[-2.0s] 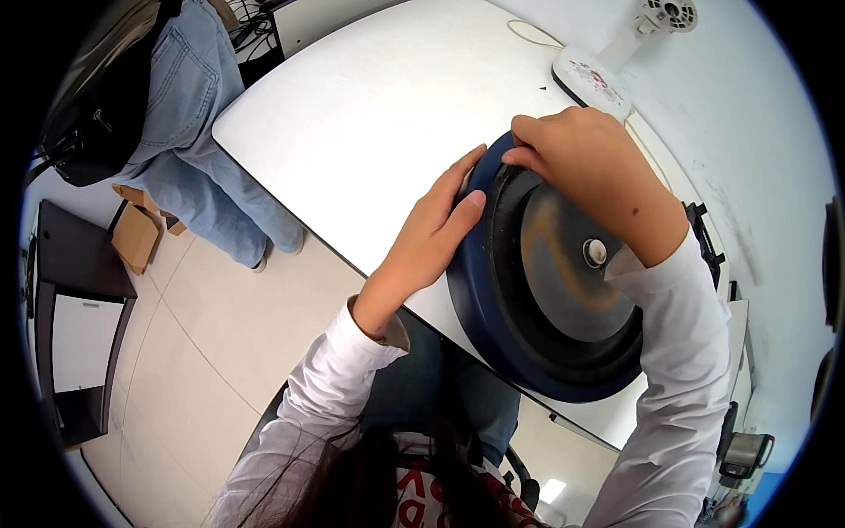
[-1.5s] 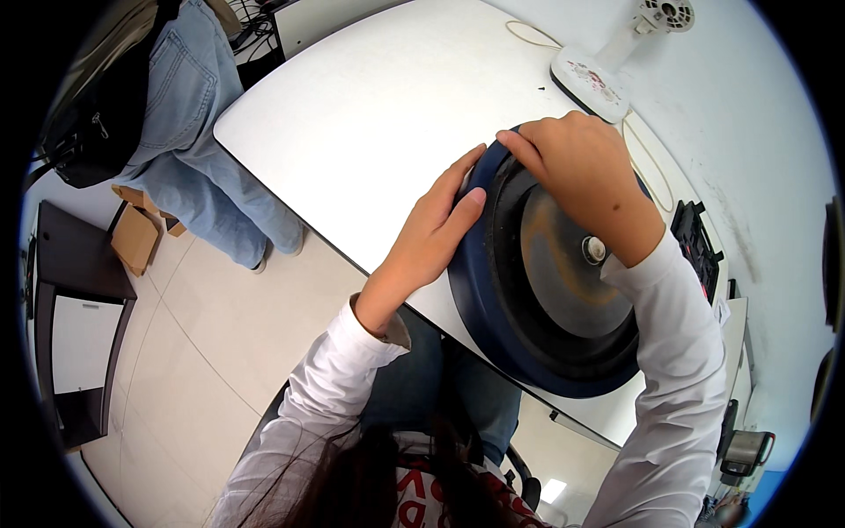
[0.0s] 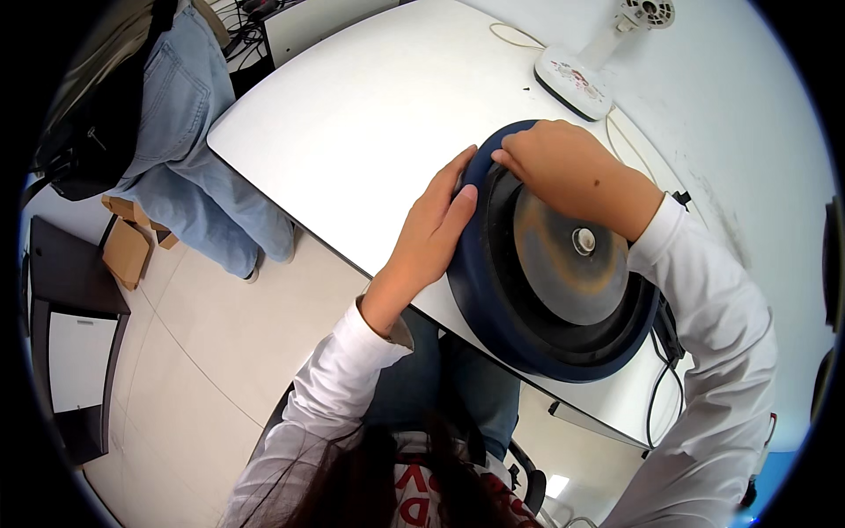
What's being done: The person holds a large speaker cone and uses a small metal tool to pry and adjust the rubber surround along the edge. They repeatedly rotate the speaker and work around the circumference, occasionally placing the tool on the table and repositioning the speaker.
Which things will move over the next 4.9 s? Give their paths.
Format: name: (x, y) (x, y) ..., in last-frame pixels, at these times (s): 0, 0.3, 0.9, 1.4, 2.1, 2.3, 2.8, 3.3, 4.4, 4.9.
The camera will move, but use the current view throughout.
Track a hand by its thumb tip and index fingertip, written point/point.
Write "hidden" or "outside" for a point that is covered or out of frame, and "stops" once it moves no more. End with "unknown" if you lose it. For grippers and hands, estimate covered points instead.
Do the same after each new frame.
right hand: (509, 159)/(525, 159) (522, 162)/(517, 151) (515, 162)/(526, 155) (528, 176)/(518, 164) (512, 161)/(535, 187) (514, 166)/(531, 160) (534, 172)/(531, 162) (505, 170)/(529, 185) (509, 168)/(534, 178) (525, 168)/(524, 161)

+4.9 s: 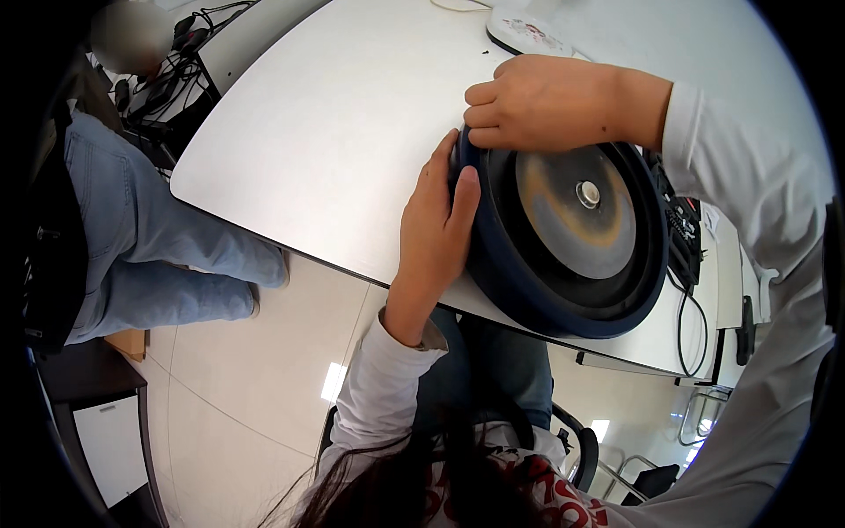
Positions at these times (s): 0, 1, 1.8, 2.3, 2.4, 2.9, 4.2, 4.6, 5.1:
right hand: (506, 134)/(503, 127) (512, 125)/(504, 117) (483, 135)/(502, 131) (508, 133)/(498, 126) (508, 137)/(502, 128) (490, 138)/(508, 131) (508, 134)/(496, 123) (498, 137)/(520, 140) (508, 144)/(498, 132)

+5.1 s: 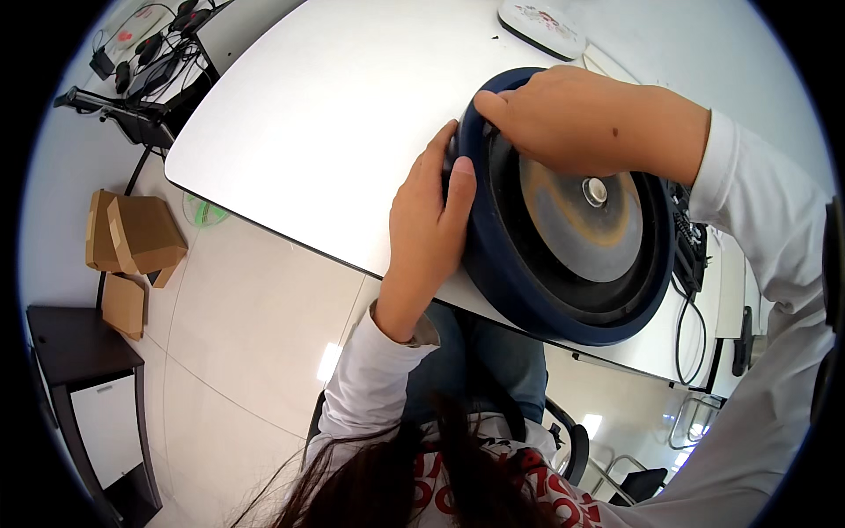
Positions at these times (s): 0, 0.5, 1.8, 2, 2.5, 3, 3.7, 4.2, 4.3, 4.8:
round blue appliance base with metal plate (speaker-like): (578, 202) (577, 203) (587, 260) (580, 259) (570, 254) (571, 254) (579, 251) stops
left hand: (465, 160)/(453, 127) (458, 156)/(451, 127) (501, 363)/(439, 256) (486, 380)/(475, 274) (478, 379)/(490, 288) (503, 379)/(508, 300) (524, 373)/(535, 297) (521, 351)/(536, 288) (519, 348)/(536, 287) (529, 371)/(531, 295)
right hand: (518, 133)/(509, 120) (492, 124)/(512, 121) (667, 331)/(675, 318) (668, 333)/(675, 321) (676, 336)/(679, 325) (665, 330)/(679, 338) (667, 317)/(680, 341) (687, 326)/(688, 318) (687, 325)/(688, 317) (671, 318)/(679, 337)

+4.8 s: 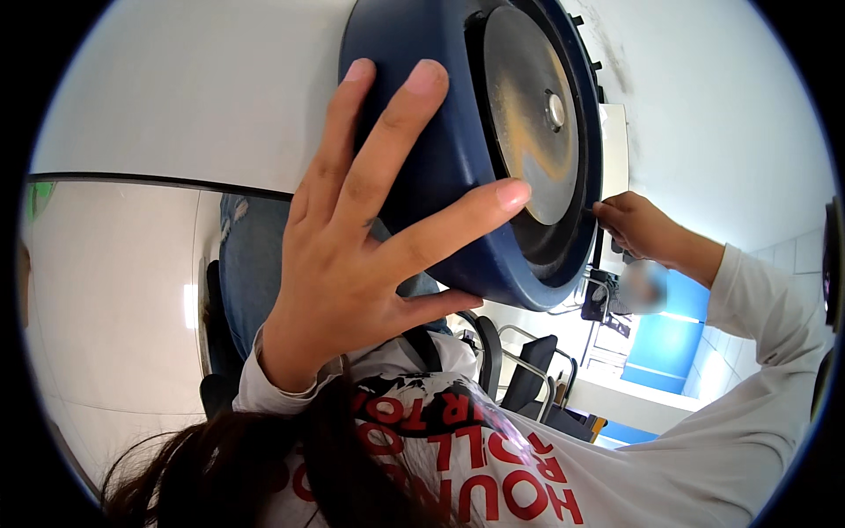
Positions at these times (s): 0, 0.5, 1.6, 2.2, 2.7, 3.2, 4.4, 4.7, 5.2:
round blue appliance base with metal plate (speaker-like): (515, 121) (534, 116) (542, 118) (545, 117) (548, 113) (541, 112) (549, 107) (546, 104) (562, 114)
small metal screwdriver bit: (589, 211) (586, 207) hidden (587, 211) (585, 210) (585, 212) (586, 210) (584, 209) (596, 194)
left hand: (466, 291)/(513, 192) (471, 293)/(496, 180) (471, 300)/(494, 186) (464, 303)/(491, 179) (465, 308)/(491, 183) (470, 301)/(492, 181) (468, 304)/(490, 184) (468, 305)/(496, 184) (458, 301)/(475, 182)
right hand: (594, 207)/(606, 228) (595, 208)/(609, 213) (584, 203)/(606, 229) (599, 223)/(606, 216) (593, 219)/(604, 211) (589, 200)/(601, 222) (596, 224)/(603, 214) (589, 206)/(603, 222) (585, 211)/(597, 222)

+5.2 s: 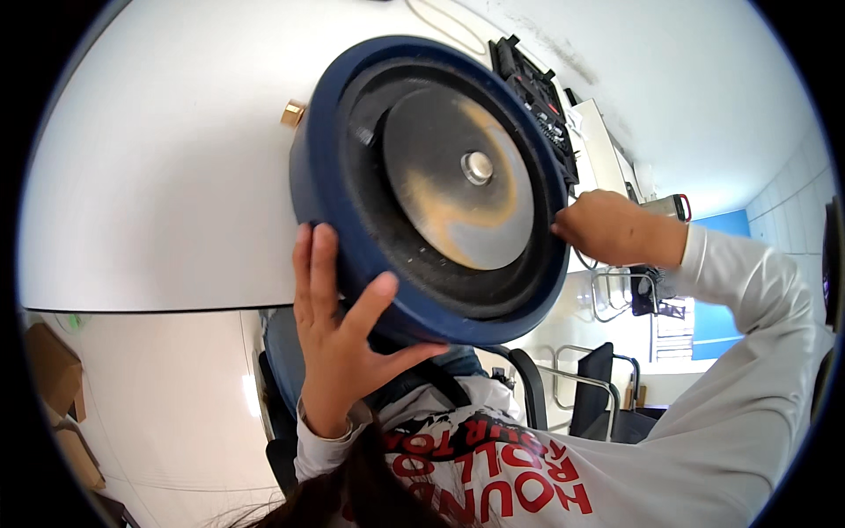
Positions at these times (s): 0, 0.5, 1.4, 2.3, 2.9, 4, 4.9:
round blue appliance base with metal plate (speaker-like): (452, 182) (438, 183) (431, 192) (427, 205) (427, 198) (417, 193) (417, 193)
small metal screwdriver bit: (564, 208) (572, 190) hidden hidden hidden hidden hidden
small dark screw: hidden outside outside outside outside (464, 71) (464, 75)
left hand: (441, 348)/(388, 270) (423, 365)/(322, 276) (300, 317)/(221, 248) (292, 6)/outside outside (422, 67)/(418, 67) (415, 72)/(421, 69)
right hand: (556, 230)/(573, 235) (578, 193)/(571, 193) (528, 193)/(520, 188) (523, 197)/(519, 193) (523, 191)/(513, 189) (530, 265)/(527, 257) (528, 271)/(524, 262)

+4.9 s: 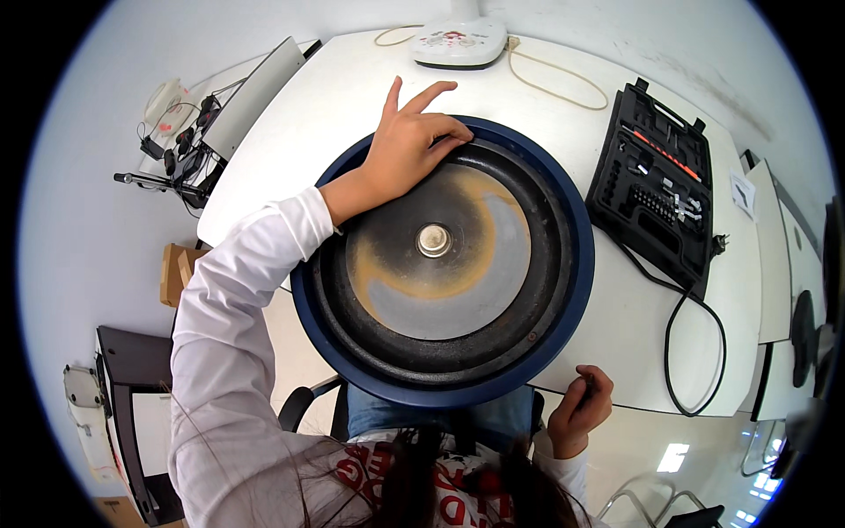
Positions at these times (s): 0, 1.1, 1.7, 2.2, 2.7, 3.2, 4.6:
left hand: (457, 142)/(463, 138) (453, 141)/(462, 136) (454, 141)/(461, 131) (455, 141)/(456, 135) (457, 138)/(454, 136) (458, 137)/(457, 139) (367, 140)/(389, 156)
right hand: (585, 379)/(585, 367) (576, 381)/(574, 372) (573, 381)/(573, 375) (572, 382)/(569, 376) (570, 381)/(567, 376) (570, 381)/(567, 375) (501, 125)/(500, 115)

